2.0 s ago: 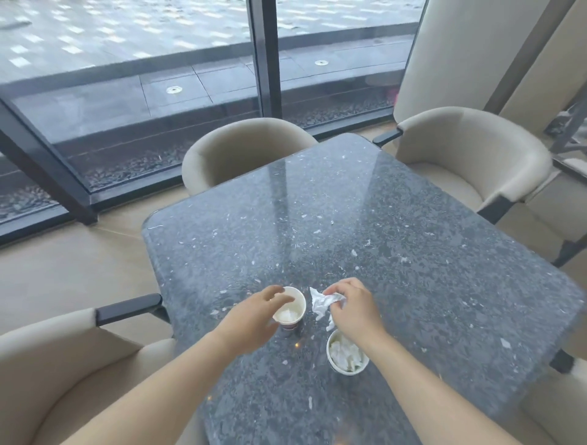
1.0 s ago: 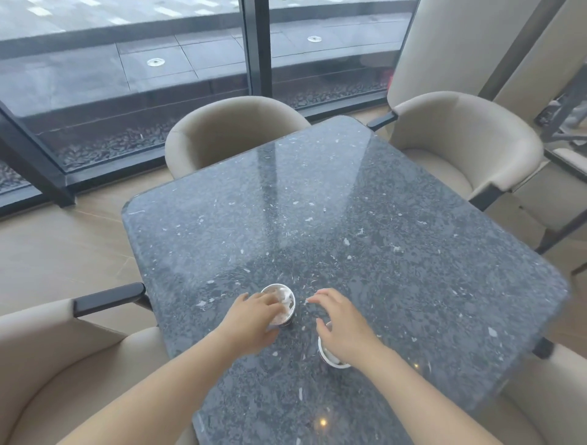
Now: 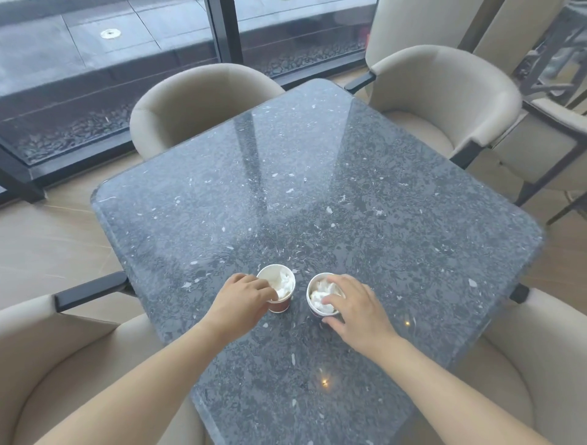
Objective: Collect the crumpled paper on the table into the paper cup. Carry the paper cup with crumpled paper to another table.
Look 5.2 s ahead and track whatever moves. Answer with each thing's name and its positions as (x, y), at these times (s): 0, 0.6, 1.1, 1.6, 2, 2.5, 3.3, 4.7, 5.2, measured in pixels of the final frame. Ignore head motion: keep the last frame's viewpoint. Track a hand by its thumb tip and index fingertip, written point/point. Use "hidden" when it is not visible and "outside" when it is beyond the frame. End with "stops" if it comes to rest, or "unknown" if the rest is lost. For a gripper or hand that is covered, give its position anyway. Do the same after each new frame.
red paper cup stack: (276, 287) (330, 290) outside hidden outside outside outside outside outside
red paper cup stack: (325, 295) (381, 308) outside hidden outside outside outside outside outside
crumpled white tissue: (280, 282) (337, 271) outside outside outside outside outside outside outside
left hand: (270, 300)/(276, 299) (318, 301)/(329, 295) outside unknown
right hand: (327, 329)/(325, 310) (390, 329)/(396, 318) outside unknown

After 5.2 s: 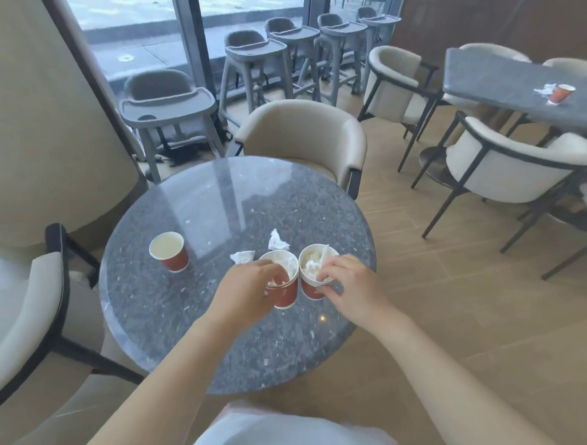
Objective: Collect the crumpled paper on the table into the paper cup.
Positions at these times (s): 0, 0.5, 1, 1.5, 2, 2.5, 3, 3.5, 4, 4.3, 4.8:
red paper cup stack: (281, 278) (273, 266) (282, 268) stops
red paper cup stack: (317, 271) (301, 261) (302, 253) (305, 257) stops
crumpled white tissue ball: (242, 258) (242, 258) (242, 258) (242, 258) (245, 258) (248, 269) (238, 256) (258, 246) (275, 273) (276, 270) (281, 275)
crumpled white tissue piece: (277, 241) (277, 241) (277, 241) (277, 241) (277, 244) (277, 253) (261, 249) (270, 239) (289, 253) (292, 253) (294, 269)
left hand: (278, 289)/(285, 284) (274, 273)/(276, 269) (289, 272)/(286, 270) (297, 259)/(288, 259) (248, 246)/(244, 244) (244, 259)/(244, 259) (240, 242)/(239, 239) (267, 238)/(265, 224) (281, 260)/(278, 254) (280, 259)/(279, 251) (285, 269)/(281, 253)
right hand: (321, 289)/(321, 284) (309, 271)/(312, 268) (315, 260)/(313, 256) (300, 232)/(295, 231) (271, 226)/(267, 224) (272, 240)/(261, 238) (258, 228)/(256, 228) (276, 226)/(275, 224) (301, 241)/(291, 240) (306, 243)/(297, 243) (302, 252)/(298, 253)

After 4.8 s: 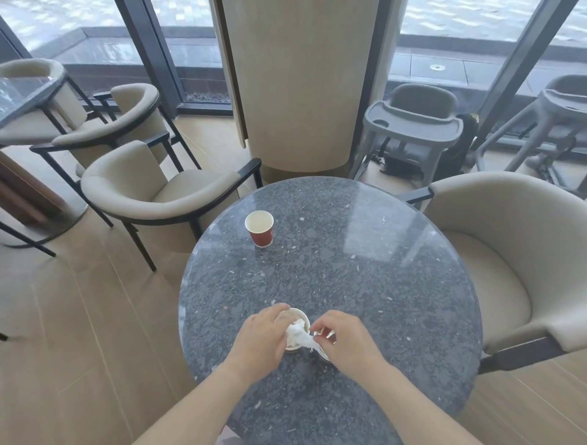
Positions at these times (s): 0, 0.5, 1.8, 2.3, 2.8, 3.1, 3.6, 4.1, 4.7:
red paper cup stack: (293, 330) (291, 330) (270, 288) (237, 237) (253, 202) (253, 209) (266, 230) (301, 267) (306, 304)
red paper cup stack: (324, 350) (324, 350) (324, 350) (324, 350) (324, 350) (324, 350) (324, 350) (324, 350) (334, 338)
crumpled white tissue ball: (293, 330) (289, 329) (269, 287) (236, 228) (251, 196) (250, 204) (264, 227) (304, 260) (310, 302)
crumpled white tissue piece: (309, 341) (299, 333) (273, 287) hidden hidden hidden hidden hidden hidden
single red paper cup: (260, 228) (260, 228) (260, 228) (260, 228) (260, 228) (260, 228) (263, 240) (297, 282) (300, 294)
left hand: (285, 330)/(301, 315) (285, 331)/(287, 307) (260, 301)/(259, 296) (228, 243)/(228, 238) (234, 207)/(235, 205) (236, 211)/(242, 200) (256, 233)/(259, 233) (295, 270)/(299, 266) (301, 316)/(305, 315)
right hand: (315, 336)/(309, 333) (304, 329)/(298, 325) (280, 281)/(280, 282) (240, 250)/(235, 238) (254, 209)/(252, 207) (253, 216)/(254, 215) (265, 233)/(264, 234) (320, 279)/(316, 273) (316, 350)/(321, 322)

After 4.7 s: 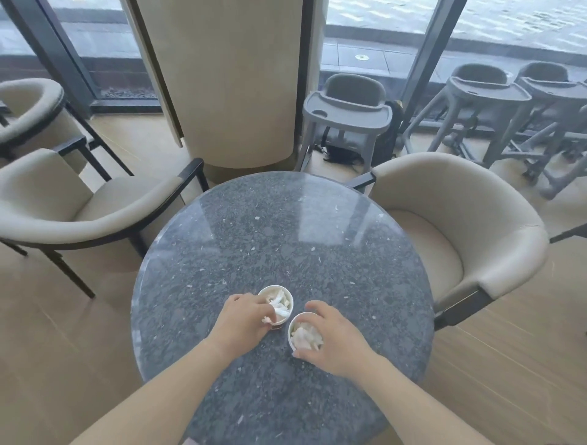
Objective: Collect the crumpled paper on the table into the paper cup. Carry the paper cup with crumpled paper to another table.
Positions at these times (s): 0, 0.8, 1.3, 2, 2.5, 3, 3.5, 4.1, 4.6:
red paper cup stack: (275, 306) (277, 298) (327, 316) outside outside outside outside hidden outside
red paper cup stack: (307, 334) (316, 312) (361, 346) outside outside outside outside hidden outside
crumpled white tissue ball: (279, 304) (281, 284) (334, 306) outside outside outside hidden hidden hidden
single red paper cup: (265, 296) (273, 316) (317, 335) outside outside outside outside hidden outside
left hand: (272, 320)/(276, 318) (267, 300)/(280, 293) (313, 318)/(332, 319) outside outside outside outside unknown
right hand: (292, 352)/(293, 322) (315, 322)/(316, 314) (359, 359)/(361, 345) outside outside outside unknown

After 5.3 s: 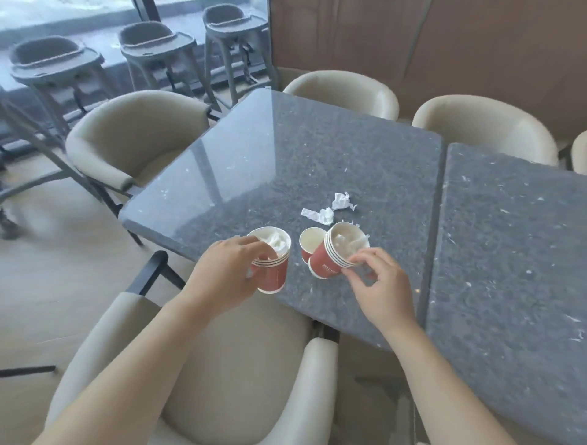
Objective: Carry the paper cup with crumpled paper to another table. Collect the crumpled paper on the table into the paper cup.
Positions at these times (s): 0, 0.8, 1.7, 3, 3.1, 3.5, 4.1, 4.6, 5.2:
red paper cup stack: (271, 259) (295, 205) (295, 210) stops
red paper cup stack: (338, 250) (347, 223) (346, 228) stops
crumpled white tissue ball: (276, 242) (297, 200) hidden hidden hidden hidden hidden hidden hidden
single red paper cup: (271, 277) (302, 215) hidden hidden hidden hidden hidden hidden hidden
crumpled white paper strip: (318, 216) (318, 216) (326, 216) (334, 221) (334, 222) (325, 210) (300, 204) (291, 219) (337, 232)
crumpled white paper wad: (342, 201) (342, 201) (342, 201) (344, 199) (344, 201) (340, 192) (322, 181) (299, 206) (345, 219)
left hand: (257, 270)/(271, 259) (294, 212)/(295, 209) (329, 193)/(330, 193) (331, 204)/(337, 194) (330, 203)/(336, 197) (322, 190)/(325, 189) (296, 190)/(306, 181) (291, 201)/(291, 191) (337, 216)/(342, 204)
right hand: (344, 270)/(346, 266) (355, 238)/(355, 233) (348, 210)/(343, 202) (347, 217)/(343, 202) (347, 217)/(343, 203) (352, 210)/(349, 209) (335, 191)/(335, 190) (305, 204)/(299, 200) (353, 218)/(349, 218)

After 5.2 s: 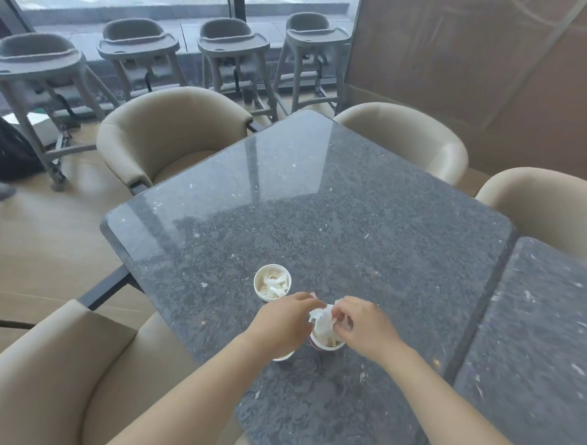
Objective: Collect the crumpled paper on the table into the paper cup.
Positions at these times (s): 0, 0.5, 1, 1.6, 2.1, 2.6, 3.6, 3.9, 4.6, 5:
crumpled white paper strip: (321, 323) (327, 322) (327, 325) (327, 320) (324, 320) (274, 279) stops
crumpled white paper wad: (325, 324) (331, 322) (331, 325) (331, 322) (329, 323) (287, 279) (280, 284) stops
small white paper scrap: (348, 315) (348, 315) (348, 315) (352, 317) (360, 303) (311, 274) hidden hidden hidden hidden
left hand: (312, 320)/(328, 303) (313, 331)/(326, 312) (317, 315)/(325, 301) (320, 302)/(325, 299) (325, 312)/(334, 303) (268, 271)/(271, 267) (267, 273)/(269, 270) (277, 288)/(281, 282) (272, 298)/(280, 283) (266, 297)/(274, 278)
right hand: (338, 324)/(333, 322) (340, 327)/(337, 308) (347, 324)/(340, 312) (347, 324)/(343, 314) (357, 307)/(353, 305) (311, 278)/(307, 275) (292, 290)/(287, 281) (289, 297)/(282, 287) (288, 292)/(282, 287) (285, 291)/(279, 279)

